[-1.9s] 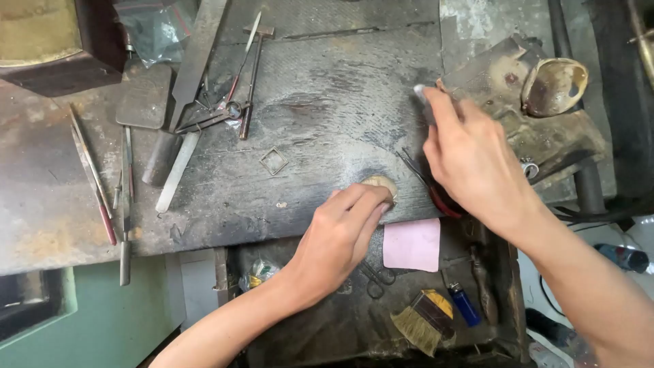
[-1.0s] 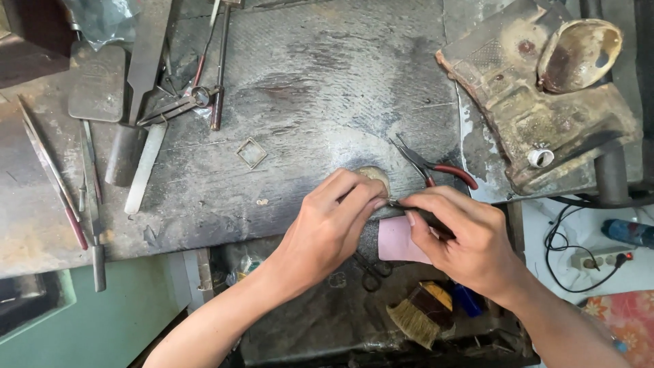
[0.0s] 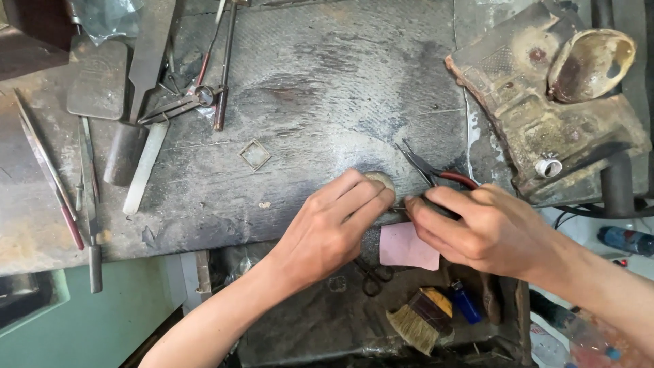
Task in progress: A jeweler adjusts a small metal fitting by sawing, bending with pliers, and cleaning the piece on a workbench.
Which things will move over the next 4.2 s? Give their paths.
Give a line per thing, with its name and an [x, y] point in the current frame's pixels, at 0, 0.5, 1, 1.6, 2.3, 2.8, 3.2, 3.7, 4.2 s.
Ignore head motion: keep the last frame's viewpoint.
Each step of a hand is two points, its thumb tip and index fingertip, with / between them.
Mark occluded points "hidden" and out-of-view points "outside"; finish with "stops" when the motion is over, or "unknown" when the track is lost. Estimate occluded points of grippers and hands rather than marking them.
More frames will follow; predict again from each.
small silver metal fitting: [396, 209] [395, 208] [394, 207] [395, 205] [393, 204] [403, 234] [391, 243] [391, 234] [304, 220]
dark cylindrical tool with flat tip: [434, 208] [435, 201] [436, 196] [433, 211] [428, 224] [452, 215] [453, 224] [430, 120] [438, 76]
jeweler's frame saw: [488, 286] [488, 286] [488, 286] [488, 286] [488, 286] [488, 286] [488, 286] [488, 286] [476, 257]
left hand: [365, 200]/[392, 196] [365, 201]/[388, 197] [369, 205]/[383, 204] [383, 203]/[388, 200] [383, 201]/[391, 197] [399, 244]/[398, 239] [385, 246]/[390, 246] [372, 232]/[375, 234] [287, 235]/[288, 224]
right hand: [418, 221]/[416, 204] [425, 211]/[416, 200] [420, 211]/[431, 213] [411, 212]/[405, 209] [398, 213]/[398, 209] [409, 231]/[408, 230] [403, 233]/[408, 245] [419, 143]/[382, 112] [470, 266]/[489, 247]

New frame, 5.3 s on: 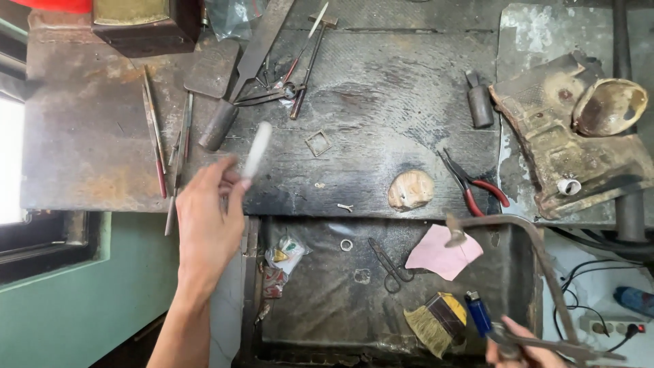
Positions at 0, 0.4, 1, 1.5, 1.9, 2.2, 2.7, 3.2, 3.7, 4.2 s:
jeweler's frame saw: [516, 281] [378, 276] [474, 247] [572, 260] [481, 351] [465, 337] [470, 339] [475, 342] stops
white wax stick: [255, 153] [361, 285] [233, 152] stops
dark lined wooden drawer: [393, 291] [393, 291] [393, 291] [393, 291] [392, 297] [393, 309] [387, 313] stops
clear plastic bag of rings with white label: hidden hidden hidden hidden hidden [337, 224] [337, 224] [336, 236] [334, 247] [340, 233]
left hand: [243, 182]/[237, 159] [338, 301]/[358, 290] [258, 193]/[255, 177] [337, 251]/[338, 235] outside/[339, 361] outside [340, 257]/[313, 212] [376, 229]/[360, 211] [319, 268]/[320, 222] [338, 257]/[340, 223]
right hand: [505, 318]/[493, 355] [396, 324]/[393, 299] [454, 308]/[458, 279] [490, 307]/[518, 286] [467, 352]/[436, 358] [459, 355]/[435, 361] outside/[459, 364] outside/[466, 367] outside/[459, 366] outside

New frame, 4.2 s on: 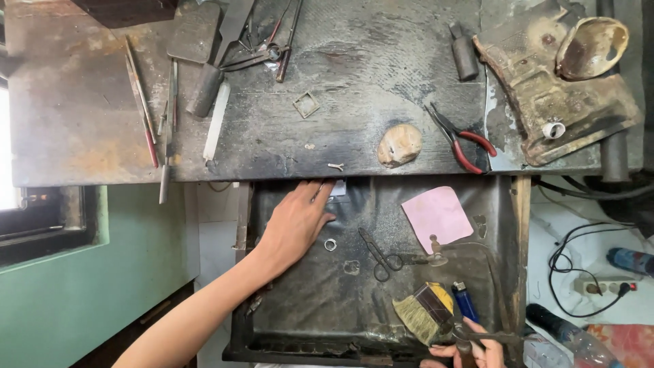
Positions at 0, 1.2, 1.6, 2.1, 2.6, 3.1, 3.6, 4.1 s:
small silver metal fitting: [336, 167] [336, 167] [336, 167] [339, 161] [390, 147] [386, 156] stops
jeweler's frame saw: [468, 291] [443, 302] [456, 273] [493, 198] [421, 155] [389, 152] [387, 154] [384, 156]
dark lined wooden drawer: [380, 269] [380, 269] [388, 256] [389, 250] stops
clear plastic bag of rings with white label: [333, 192] [334, 210] [331, 205] [318, 179] stops
left hand: [333, 217]/[332, 183] [342, 211]/[340, 193] [317, 200]/[315, 182] [331, 166]/[332, 145] [385, 142]/[388, 139] [385, 147]/[385, 142] [382, 148]/[386, 149] [383, 147]/[390, 144]
right hand: [457, 336]/[464, 318] [471, 315]/[449, 329] [435, 344]/[474, 283] [460, 275]/[494, 248] [425, 222]/[435, 211] [412, 210]/[416, 188] [414, 206]/[412, 187] [410, 207]/[411, 186]

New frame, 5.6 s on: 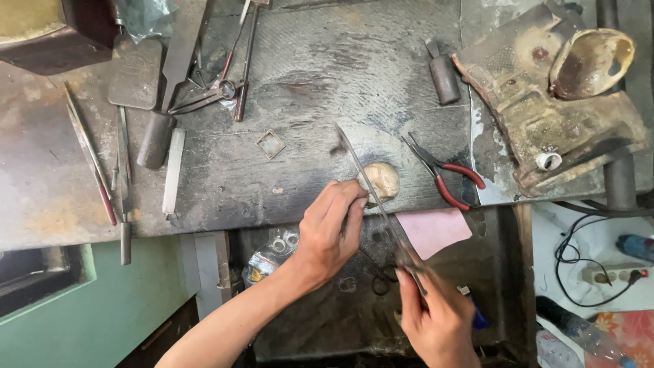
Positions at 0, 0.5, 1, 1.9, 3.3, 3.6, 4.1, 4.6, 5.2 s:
jeweler's frame saw: [381, 210] [381, 215] [380, 215] [391, 232] [379, 211] [386, 225] [377, 211] [381, 214] [390, 232]
right hand: [401, 276]/[406, 259] [400, 287]/[404, 264] [400, 280]/[404, 259] [414, 302]/[412, 277] [401, 280]/[404, 249] [407, 291]/[408, 262] [395, 280]/[401, 253] [399, 282]/[405, 258] [409, 300]/[407, 268]

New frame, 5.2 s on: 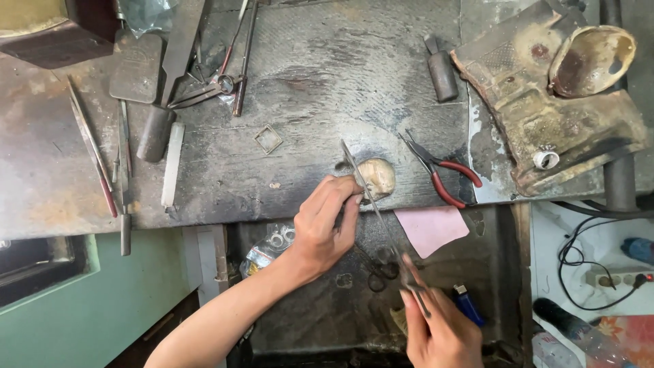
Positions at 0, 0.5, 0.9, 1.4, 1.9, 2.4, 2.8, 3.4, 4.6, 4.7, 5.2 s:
jeweler's frame saw: [385, 227] [372, 207] [382, 220] [373, 199] [369, 196] [369, 195] [385, 221] [378, 216] [369, 195] [373, 205] [384, 223]
right hand: [403, 295]/[402, 263] [390, 275]/[398, 245] [404, 290]/[407, 268] [394, 268]/[400, 244] [387, 262]/[393, 237] [390, 263]/[392, 237] [406, 288]/[408, 267] [403, 286]/[399, 261] [391, 263]/[389, 247] [392, 275]/[394, 264] [404, 293]/[403, 276]

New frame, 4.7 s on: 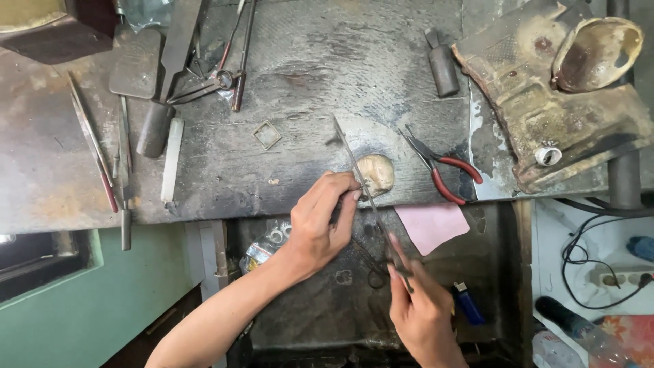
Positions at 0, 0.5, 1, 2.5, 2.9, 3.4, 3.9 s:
jeweler's frame saw: [372, 202] [383, 221] [381, 208] [381, 198] [384, 199] [380, 198] [387, 216]
right hand: [391, 272]/[393, 261] [402, 290]/[401, 274] [398, 282]/[396, 260] [400, 268]/[404, 247] [400, 269]/[403, 248] [400, 271]/[400, 248] [406, 284]/[410, 268]

